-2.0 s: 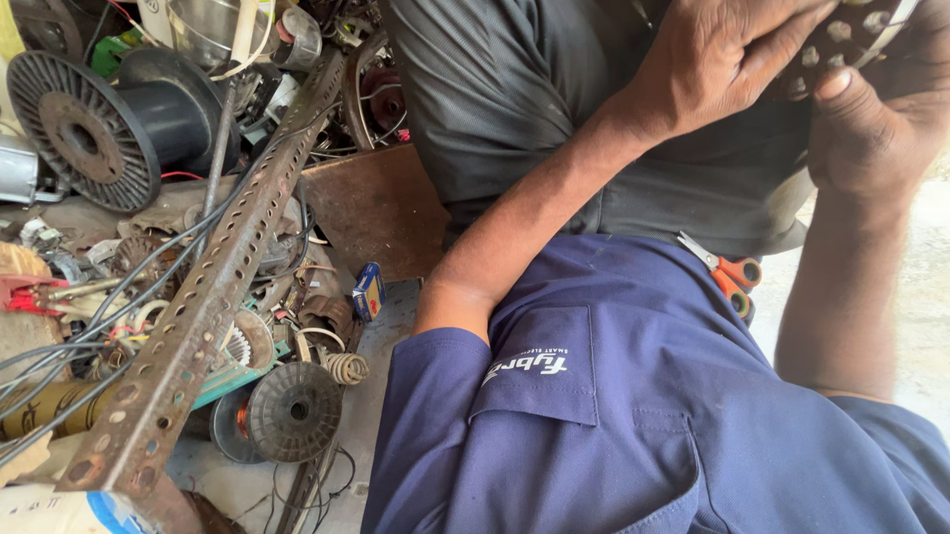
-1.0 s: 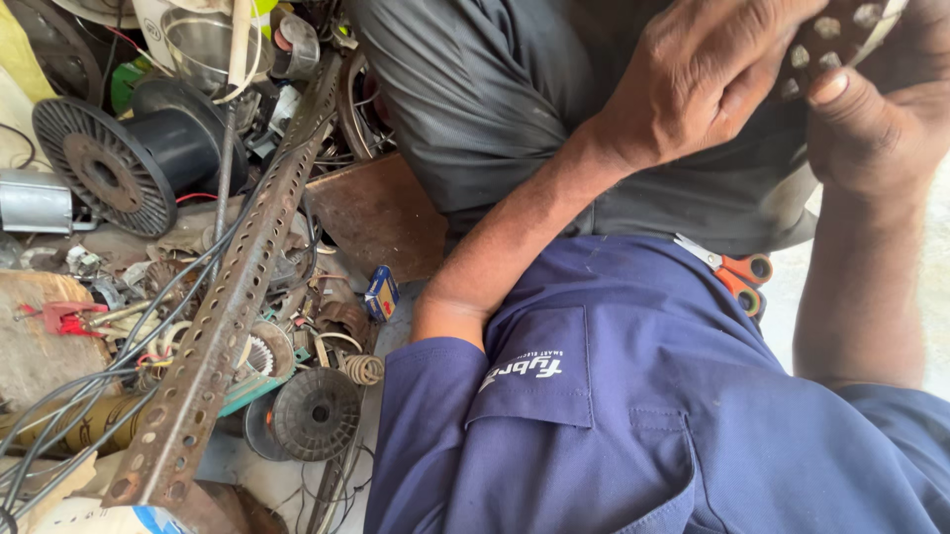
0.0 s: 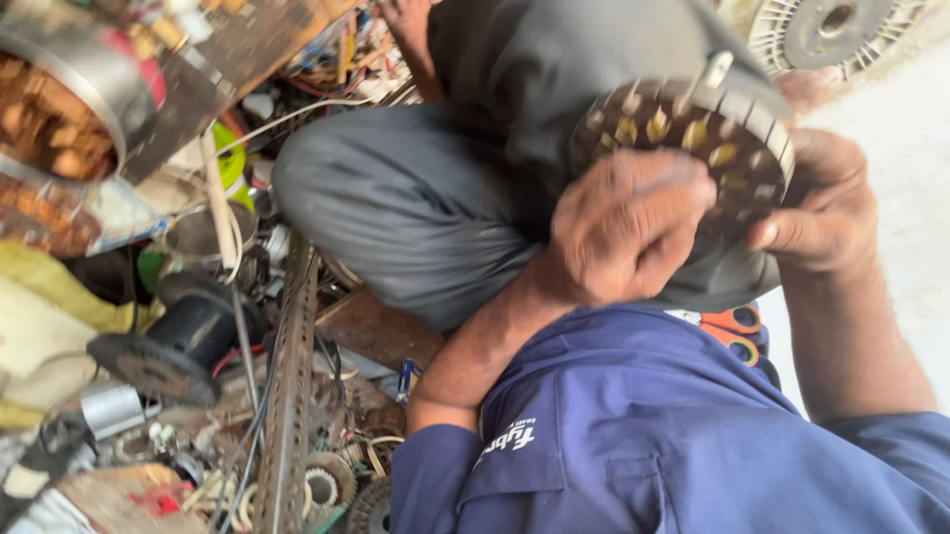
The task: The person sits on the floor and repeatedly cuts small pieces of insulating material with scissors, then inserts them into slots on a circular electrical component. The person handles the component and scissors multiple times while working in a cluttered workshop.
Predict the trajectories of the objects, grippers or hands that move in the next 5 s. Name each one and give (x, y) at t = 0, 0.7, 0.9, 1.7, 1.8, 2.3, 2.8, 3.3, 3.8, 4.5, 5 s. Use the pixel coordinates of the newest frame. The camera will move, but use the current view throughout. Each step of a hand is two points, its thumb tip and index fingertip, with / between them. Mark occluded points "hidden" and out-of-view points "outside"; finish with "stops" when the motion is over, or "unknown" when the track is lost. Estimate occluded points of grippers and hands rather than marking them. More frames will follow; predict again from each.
round slotted metal stator with shaft: (683, 160) (714, 159) (702, 158) (667, 193) (666, 197) (674, 200) (666, 184) (676, 195) (666, 190) (652, 159) (653, 168)
left hand: (698, 203)/(703, 184) (752, 209)/(790, 173) (749, 205)/(777, 172) (676, 231)/(664, 222) (688, 228)/(670, 223) (676, 241)/(682, 233) (697, 234)/(700, 225) (672, 222)/(691, 215) (682, 230)/(694, 220) (653, 220)/(672, 201) (679, 227)/(709, 192)
right hand: (760, 243)/(772, 141) (782, 238)/(796, 156) (764, 241)/(775, 166) (716, 277)/(725, 196) (711, 273)/(718, 196) (718, 265)/(744, 196) (712, 248)/(728, 184) (737, 262)/(761, 172) (726, 264)/(733, 179) (691, 220)/(692, 129) (686, 220)/(680, 137)

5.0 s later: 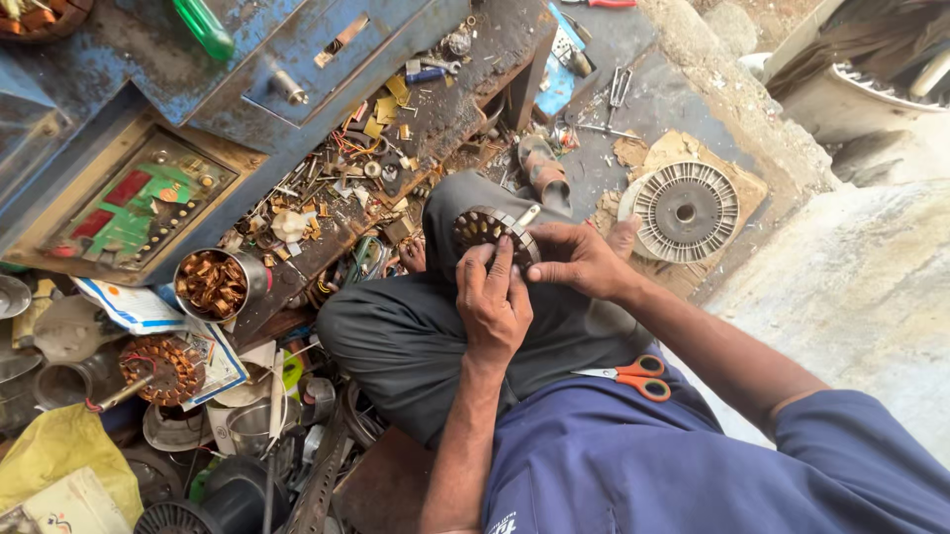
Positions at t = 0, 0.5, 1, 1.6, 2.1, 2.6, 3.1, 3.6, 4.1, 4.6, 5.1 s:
left hand: (515, 267)/(508, 237) (511, 268)/(509, 236) (510, 276)/(507, 243) (499, 268)/(502, 253) (500, 271)/(501, 257) (485, 277)/(471, 253) (517, 277)/(510, 250) (521, 272)/(511, 243) (502, 270)/(476, 238) (369, 227)/(356, 205) (388, 128)/(391, 113)
right hand: (534, 275)/(515, 235) (535, 275)/(519, 235) (536, 276)/(517, 235) (532, 280)/(516, 241) (532, 283)/(516, 244) (532, 270)/(522, 228) (537, 277)/(524, 243) (537, 278)/(523, 237) (539, 280)/(524, 227) (599, 218)/(598, 198) (624, 233)/(624, 219)

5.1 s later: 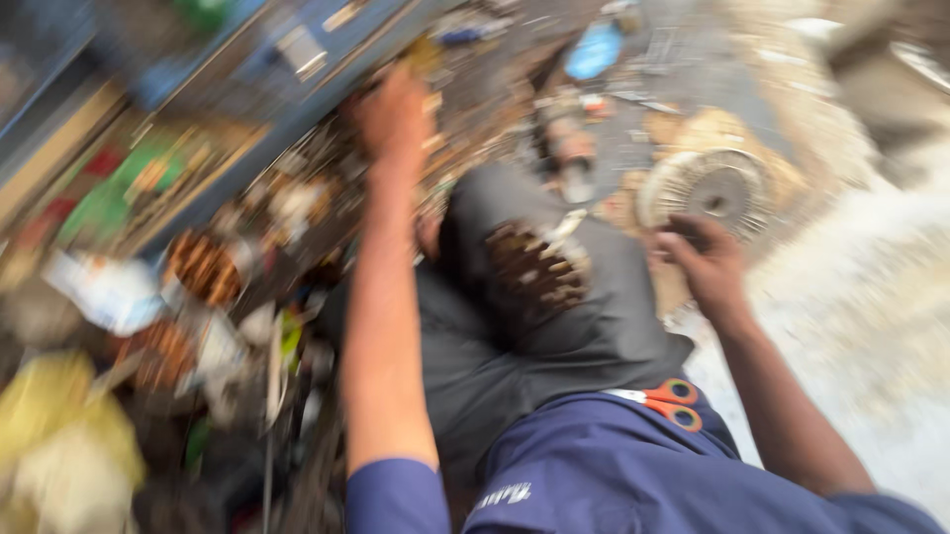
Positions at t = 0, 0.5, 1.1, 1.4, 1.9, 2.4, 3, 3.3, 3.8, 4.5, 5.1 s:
orange-handled scissors: (658, 400) (658, 400) (630, 390) (596, 384) (563, 383) (561, 376) (561, 362) (574, 354) (637, 398) stops
small yellow insulation piece: hidden (391, 126) (492, 345) (505, 347) (526, 351) (528, 343) (530, 344) (524, 341) (532, 342) (560, 344) (559, 364)
left hand: (410, 94)/(414, 76) (400, 131)/(386, 116) (478, 330)/(473, 322) (508, 351)/(499, 341) (513, 348)/(490, 325) (515, 337)/(487, 316) (523, 341)/(494, 321) (512, 339)/(488, 315) (523, 346)/(508, 314) (559, 347)/(552, 340) (550, 363)/(553, 344)
right hand: (666, 238)/(667, 221) (647, 351)/(649, 338) (647, 408)/(618, 374) (615, 417)/(570, 369) (580, 423)/(538, 369) (570, 415)/(535, 364) (571, 399)/(543, 356) (580, 394)/(557, 344) (593, 385)/(580, 353) (576, 351)/(570, 335) (574, 386)/(575, 360)

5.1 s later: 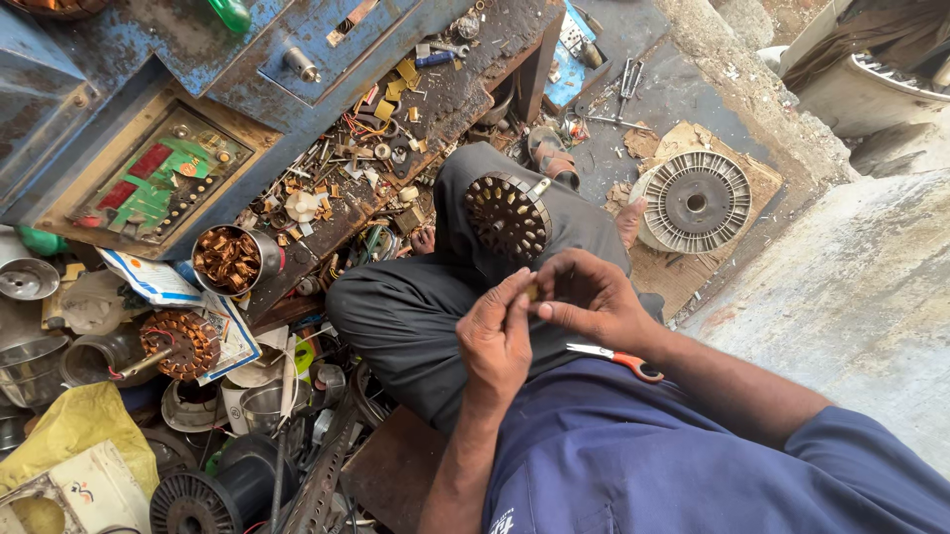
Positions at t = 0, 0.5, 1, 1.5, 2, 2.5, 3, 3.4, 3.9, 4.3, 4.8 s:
small yellow insulation piece: (531, 292) (537, 294) (543, 293) (547, 297) (546, 293) (550, 295) (550, 297) (538, 286) (534, 303) stops
left hand: (523, 293)/(524, 272) (534, 290)/(525, 288) (542, 298)/(537, 295) (542, 297)/(541, 293) (543, 296)/(540, 287) (548, 296)/(548, 294) (547, 298)/(544, 300) (532, 292)/(528, 291) (517, 289)/(526, 298) (524, 283)/(526, 275) (534, 298)/(530, 291)
right hand: (546, 312)/(545, 289) (553, 299)/(543, 289) (555, 294)/(555, 287) (557, 293)/(551, 294) (558, 292)/(552, 290) (561, 292)/(556, 293) (557, 296)/(554, 294) (547, 286)/(547, 281) (547, 298)/(540, 298) stops

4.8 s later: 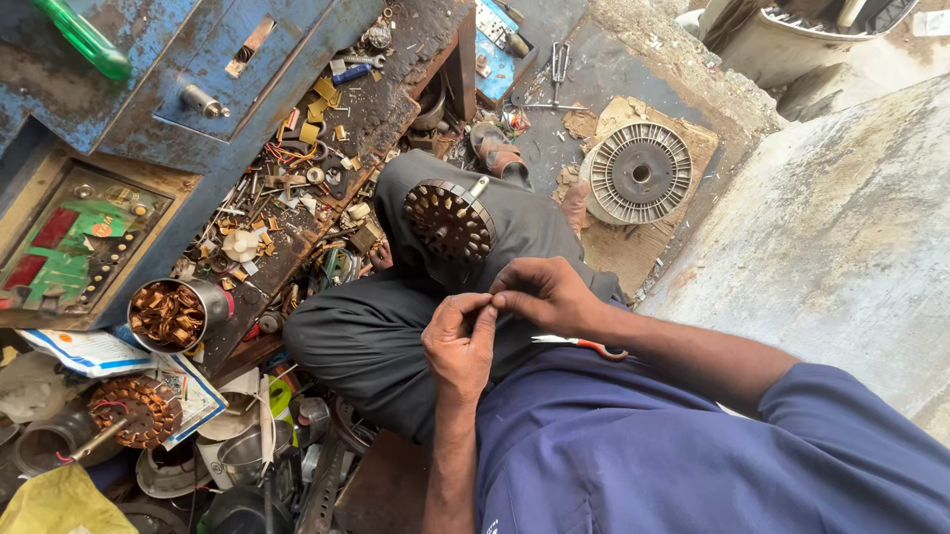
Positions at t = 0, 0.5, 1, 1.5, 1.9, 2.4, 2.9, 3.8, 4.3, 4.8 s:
small yellow insulation piece: (493, 303) (497, 311) (498, 309) (501, 306) (503, 308) (498, 300) (486, 297) (487, 298) (495, 312) (536, 324)
left hand: (491, 305)/(485, 299) (494, 312)/(491, 308) (496, 310)/(492, 302) (499, 307)/(497, 301) (500, 303)/(498, 306) (499, 305)/(491, 307) (490, 302)/(484, 300) (481, 301)/(485, 307) (485, 311)/(488, 313) (533, 320)/(527, 320)
right hand: (500, 302)/(497, 298) (505, 306)/(501, 306) (509, 306)/(501, 307) (508, 304)/(505, 306) (511, 304)/(506, 307) (504, 301)/(503, 297) (497, 298)/(496, 293) (497, 302)/(495, 296) (504, 315)/(499, 312) (548, 325)/(543, 313)

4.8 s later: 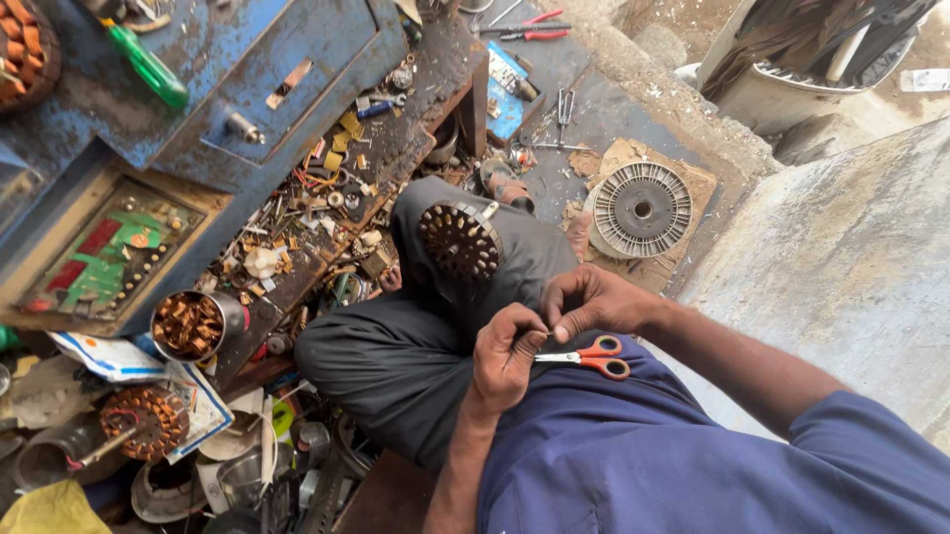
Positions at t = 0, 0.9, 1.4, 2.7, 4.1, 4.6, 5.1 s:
small yellow insulation piece: (548, 334) (523, 312) (510, 320) (520, 314) (509, 315) (491, 302) (467, 276)
left hand: (546, 329)/(540, 328) (517, 316)/(515, 313) (503, 320)/(504, 318) (520, 330)/(517, 321) (512, 327)/(504, 303) (490, 309)/(484, 298) (466, 283)/(457, 274)
right hand: (560, 335)/(555, 324) (650, 233)/(640, 202) (655, 247)/(640, 208) (530, 311)/(527, 304) (524, 321)/(518, 315) (515, 287)/(515, 249) (488, 260)/(485, 235)

